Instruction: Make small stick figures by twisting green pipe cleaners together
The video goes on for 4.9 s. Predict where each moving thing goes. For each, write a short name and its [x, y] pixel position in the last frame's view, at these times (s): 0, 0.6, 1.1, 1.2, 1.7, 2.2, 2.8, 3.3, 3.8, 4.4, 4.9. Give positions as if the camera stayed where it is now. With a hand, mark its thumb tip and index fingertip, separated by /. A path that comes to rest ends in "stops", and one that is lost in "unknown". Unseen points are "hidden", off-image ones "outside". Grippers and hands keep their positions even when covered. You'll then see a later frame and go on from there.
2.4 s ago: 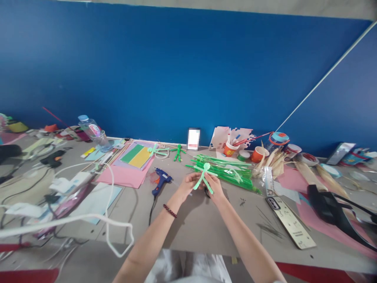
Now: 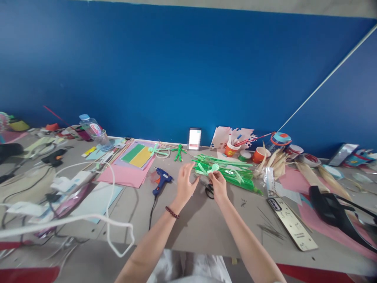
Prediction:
light green pipe cleaner stick figure: [208, 171] [208, 172] [206, 170] [206, 170] [199, 174] stops
left hand: [199, 176]/[195, 165] [198, 175]/[201, 172] [203, 179]/[204, 175] [204, 179]/[204, 175] [199, 173]/[204, 174] [199, 174]/[203, 175] [199, 174]/[201, 174] stops
right hand: [209, 172]/[212, 175] [207, 173]/[208, 176] [206, 174]/[206, 174] [206, 174]/[205, 174] [201, 179]/[199, 183] [200, 179]/[196, 185] [201, 176]/[195, 184] [198, 181]/[194, 184] [202, 175]/[195, 182] [200, 177]/[196, 183] [202, 178]/[200, 178]

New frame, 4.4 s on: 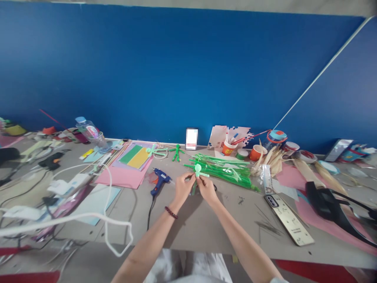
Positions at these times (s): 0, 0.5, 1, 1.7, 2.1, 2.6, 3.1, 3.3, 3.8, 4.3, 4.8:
right hand: [197, 176]/[194, 182] [199, 177]/[197, 177] [206, 173]/[205, 172] [199, 175]/[199, 175] [199, 175]/[199, 176] [200, 175]/[198, 175] [202, 173]/[200, 171] [201, 173]/[199, 171] [201, 175]/[203, 167] [197, 180]/[197, 169] [193, 182]/[196, 171]

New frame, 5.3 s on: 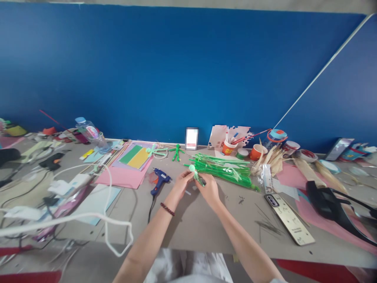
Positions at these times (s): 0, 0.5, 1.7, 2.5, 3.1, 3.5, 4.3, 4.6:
light green pipe cleaner stick figure: [195, 174] [192, 175] [202, 172] [203, 175] [201, 175] [202, 175] stops
left hand: [196, 173]/[196, 172] [192, 171]/[191, 169] [200, 176]/[201, 177] [203, 179]/[202, 180] [202, 178]/[201, 178] [200, 176]/[204, 178] [201, 176]/[202, 179] [199, 174]/[203, 178]
right hand: [198, 180]/[196, 175] [198, 176]/[196, 174] [200, 174]/[200, 174] [204, 172]/[201, 173] [203, 173]/[201, 175] [205, 171]/[202, 173] [201, 174]/[199, 176] [204, 172]/[203, 177]

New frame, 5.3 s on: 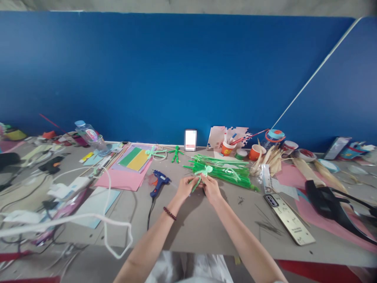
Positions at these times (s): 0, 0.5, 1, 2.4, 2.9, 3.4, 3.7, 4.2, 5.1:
light green pipe cleaner stick figure: [204, 174] [204, 174] [207, 167] [168, 151] stops
left hand: [200, 178]/[202, 180] [197, 176]/[205, 181] [202, 179]/[208, 186] [209, 198]/[210, 201] [209, 197]/[212, 197] [207, 194]/[212, 190] [203, 191]/[208, 184] [204, 191]/[208, 184] [197, 181]/[202, 175]
right hand: [201, 174]/[200, 178] [205, 171]/[202, 170] [209, 166]/[209, 164] [177, 146]/[177, 146] [225, 153]/[224, 153] unknown

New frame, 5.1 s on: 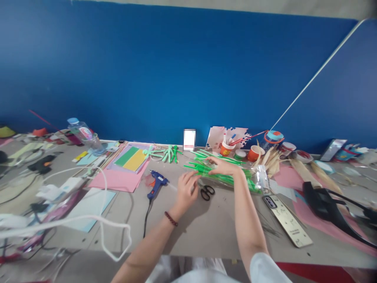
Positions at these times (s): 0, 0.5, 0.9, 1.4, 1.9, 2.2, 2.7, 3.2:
plastic bag of green pipe cleaners: [223, 174] [222, 175] [223, 175] [213, 170] [216, 171] [216, 172] [215, 172] [211, 171]
green pipe cleaner: hidden hidden hidden [192, 152] [193, 156] [191, 155] [172, 142] [185, 142]
left hand: [195, 182]/[201, 176] [195, 166]/[195, 163] [199, 159]/[196, 155] [185, 146]/[183, 147] [190, 152]/[189, 152] [186, 146]/[185, 147] [150, 134]/[154, 136] [166, 135]/[169, 139]
right hand: [208, 174]/[204, 160] [206, 178]/[201, 160] [206, 176]/[202, 159] [206, 173]/[203, 160] [188, 166]/[190, 158] [192, 165]/[192, 164] [192, 164]/[193, 164] [197, 150]/[193, 152]

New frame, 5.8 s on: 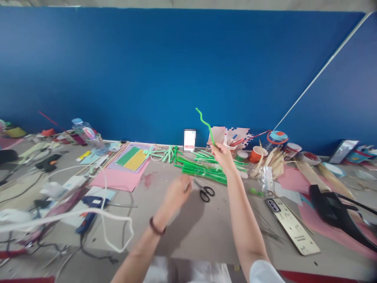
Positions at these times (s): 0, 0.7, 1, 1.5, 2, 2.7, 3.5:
green pipe cleaner: [207, 124] [183, 154] [181, 152] [184, 149] [183, 155] [184, 140] [178, 179]
green pipe cleaner: hidden hidden hidden [186, 157] [163, 141] [177, 130] [182, 139]
left hand: [189, 181]/[193, 179] [181, 157]/[184, 158] [184, 155]/[184, 158] [180, 148]/[181, 148] [142, 134]/[142, 138] [150, 130]/[150, 133] [158, 132]/[157, 137]
right hand: [211, 145]/[207, 143] [190, 161]/[191, 159] [192, 161]/[191, 160] [194, 163]/[194, 165] [195, 163]/[195, 166] [194, 157]/[191, 155] [192, 152]/[189, 145]

